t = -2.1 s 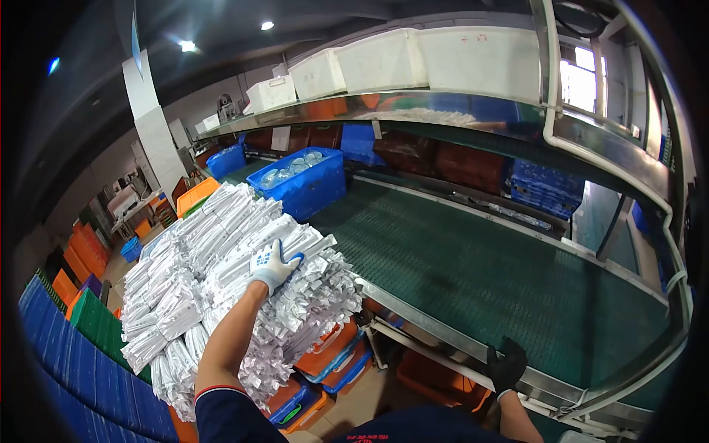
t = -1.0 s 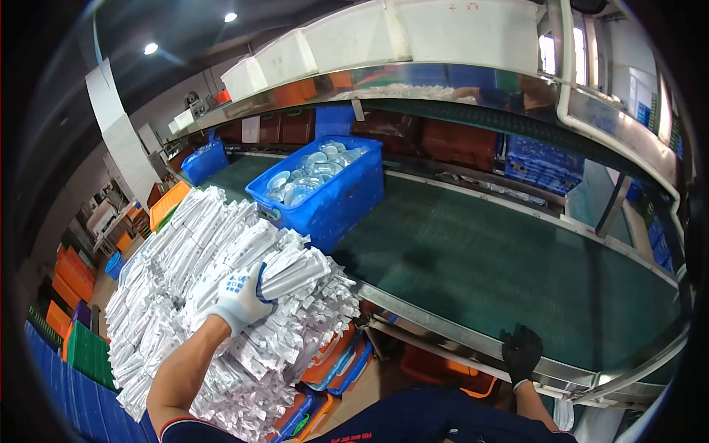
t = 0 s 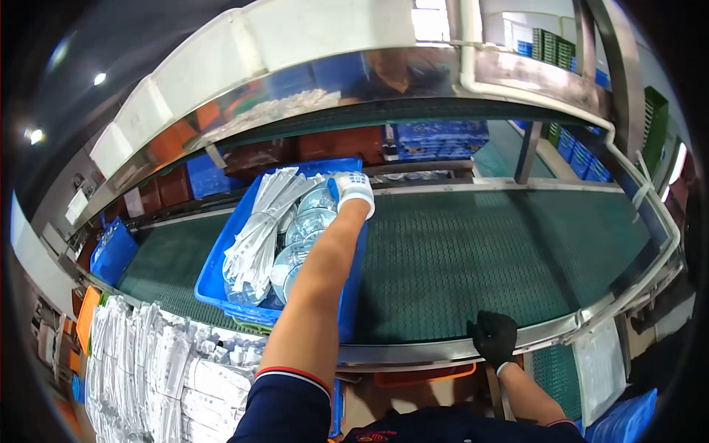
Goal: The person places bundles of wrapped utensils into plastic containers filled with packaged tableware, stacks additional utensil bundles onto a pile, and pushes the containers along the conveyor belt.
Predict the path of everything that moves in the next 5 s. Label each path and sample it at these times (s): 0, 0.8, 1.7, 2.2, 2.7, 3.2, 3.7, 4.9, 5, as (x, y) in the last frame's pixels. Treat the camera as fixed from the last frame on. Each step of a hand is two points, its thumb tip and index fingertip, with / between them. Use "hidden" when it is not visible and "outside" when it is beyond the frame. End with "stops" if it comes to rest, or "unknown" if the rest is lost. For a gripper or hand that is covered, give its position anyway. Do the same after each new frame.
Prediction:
blue plastic container of tableware: (282, 246) (417, 233) (504, 239) (494, 243) stops
brown plastic container of tableware: hidden hidden hidden (293, 230) (293, 230) (293, 230) (275, 240) (260, 244) (270, 249)
bundle of wrapped utensils: hidden hidden hidden hidden (147, 373) (150, 301) (232, 216) stops
left hand: (359, 199)/(354, 188) (486, 190)/(480, 182) (582, 289)/(581, 266) (238, 382)/(212, 353) (159, 392)/(131, 366) (156, 327)/(141, 287) (218, 242)/(201, 215) (200, 212)/(196, 189) (217, 195)/(213, 175)
right hand: (476, 325)/(483, 321) (491, 329)/(500, 314) (466, 365)/(463, 349) (464, 365)/(463, 351) (434, 366)/(432, 352) (356, 368)/(358, 353) (373, 274)/(364, 267) (228, 272)/(235, 288) (194, 274)/(198, 293)

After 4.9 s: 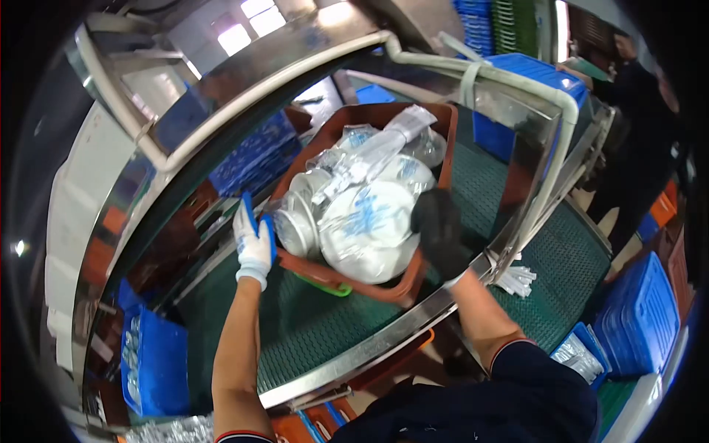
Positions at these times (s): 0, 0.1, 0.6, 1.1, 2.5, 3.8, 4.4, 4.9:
blue plastic container of tableware: (153, 361) (153, 361) (153, 361) (153, 361) (169, 344) (188, 324) (204, 322) (237, 308)
brown plastic container of tableware: (363, 205) (376, 205) (394, 178) (387, 181) hidden (445, 149) stops
bundle of wrapped utensils: hidden hidden hidden hidden (150, 435) (181, 306) stops
left hand: (264, 218)/(245, 194) (261, 201)/(243, 182) (291, 183)/(272, 179) (175, 383)/(165, 377) (166, 442)/(153, 421) (221, 326)/(201, 300) (255, 382)/(234, 366) (251, 378)/(230, 364)
right hand: (415, 202)/(422, 219) (374, 235)/(393, 253) (369, 189)/(383, 206) (332, 241)/(332, 235) (224, 361)/(223, 352) (258, 331)/(278, 329) (244, 311)/(261, 314) (268, 288)/(277, 280)

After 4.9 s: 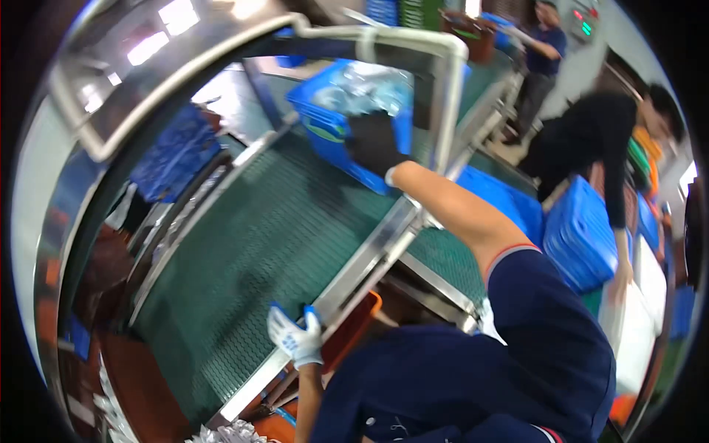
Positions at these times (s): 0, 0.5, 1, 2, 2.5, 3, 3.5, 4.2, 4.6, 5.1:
blue plastic container of tableware: (357, 120) (458, 45) (458, 45) (458, 45) (458, 45) (458, 45) (458, 45) (458, 45) (458, 45) hidden
brown plastic container of tableware: (138, 393) (138, 393) (138, 393) (138, 393) (138, 393) (188, 312) (227, 252) (274, 210) (279, 212) (337, 147)
bundle of wrapped utensils: hidden hidden hidden (433, 282) (253, 269) (243, 181) stops
left hand: (307, 311)/(271, 305) (285, 312)/(258, 312) (293, 318)/(267, 314) (294, 312)/(264, 313) (313, 359)/(240, 344) (168, 338)/(128, 330) (194, 289)/(147, 291) (165, 223)/(146, 224) (153, 228)/(143, 230) (258, 331)/(235, 335)
right hand: (343, 141)/(352, 132) (475, 289)/(476, 281) (414, 223)/(411, 210) (444, 295)/(430, 278) (255, 346)/(233, 321) (235, 213)/(205, 216) (267, 175)/(266, 172) (301, 247)/(300, 240) (295, 245)/(297, 242) (432, 280)/(428, 264)

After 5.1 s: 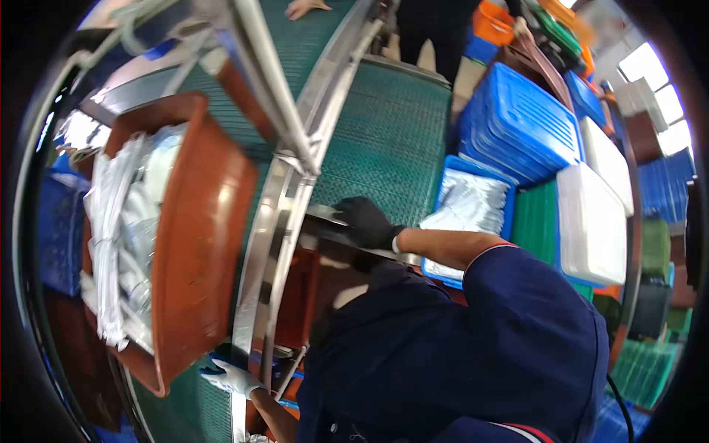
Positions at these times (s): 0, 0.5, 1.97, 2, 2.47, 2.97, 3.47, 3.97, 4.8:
bundle of wrapped utensils: hidden (450, 213) (433, 248) (428, 245) (215, 287) (174, 420) outside outside outside
bundle of wrapped utensils: hidden (460, 226) (450, 249) (445, 245) (230, 260) (161, 395) outside outside outside
left hand: (208, 358)/(195, 370) (213, 355)/(198, 368) (210, 338)/(195, 346) (209, 339)/(194, 346) (239, 333)/(209, 326) (202, 421)/(176, 418) outside outside outside
right hand: (347, 231)/(335, 216) (456, 209)/(472, 229) (443, 257)/(441, 252) (436, 252)/(434, 249) (256, 302)/(227, 276) (194, 418)/(171, 408) outside outside (237, 377)/(236, 376)

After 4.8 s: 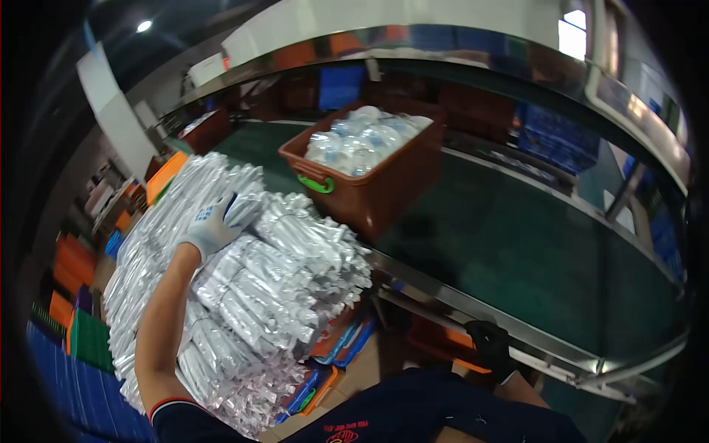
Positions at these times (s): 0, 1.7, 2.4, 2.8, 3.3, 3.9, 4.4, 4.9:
brown plastic container of tableware: (366, 161) (366, 161) (550, 132) (540, 142) (552, 163) (569, 200) (618, 230) (618, 230)
bundle of wrapped utensils: hidden outside (597, 224) (564, 140) stops
left hand: (243, 230)/(234, 195) (516, 214)/(511, 205) (561, 187)/(564, 171) (568, 198)/(576, 185) (567, 187)/(568, 182) (546, 154)/(547, 158) (542, 188)/(546, 174) (507, 205)/(507, 190)
right hand: (471, 330)/(469, 326) outside (591, 246)/(593, 239) (566, 125)/(565, 137) (588, 170)/(591, 180) (581, 171)/(583, 185) (587, 247)/(593, 243) (499, 406)/(483, 424)

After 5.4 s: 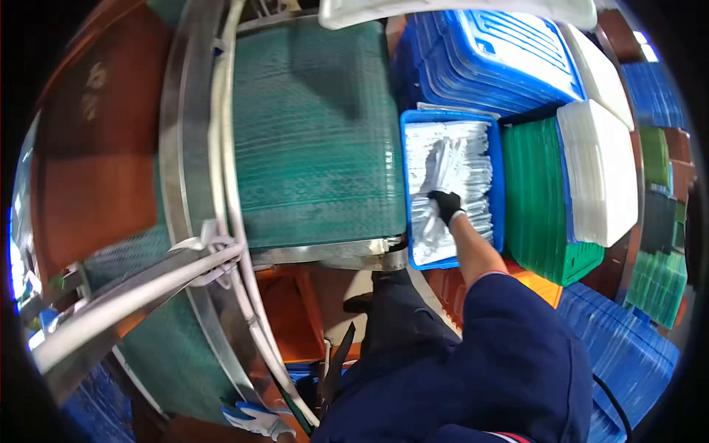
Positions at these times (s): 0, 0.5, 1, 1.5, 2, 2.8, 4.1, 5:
bundle of wrapped utensils: (441, 188) (312, 303) outside outside outside outside hidden hidden
left hand: (236, 404)/(220, 406) (270, 421)/(245, 424) outside outside outside outside outside outside
right hand: (427, 197)/(432, 193) (349, 331)/(322, 295) unknown

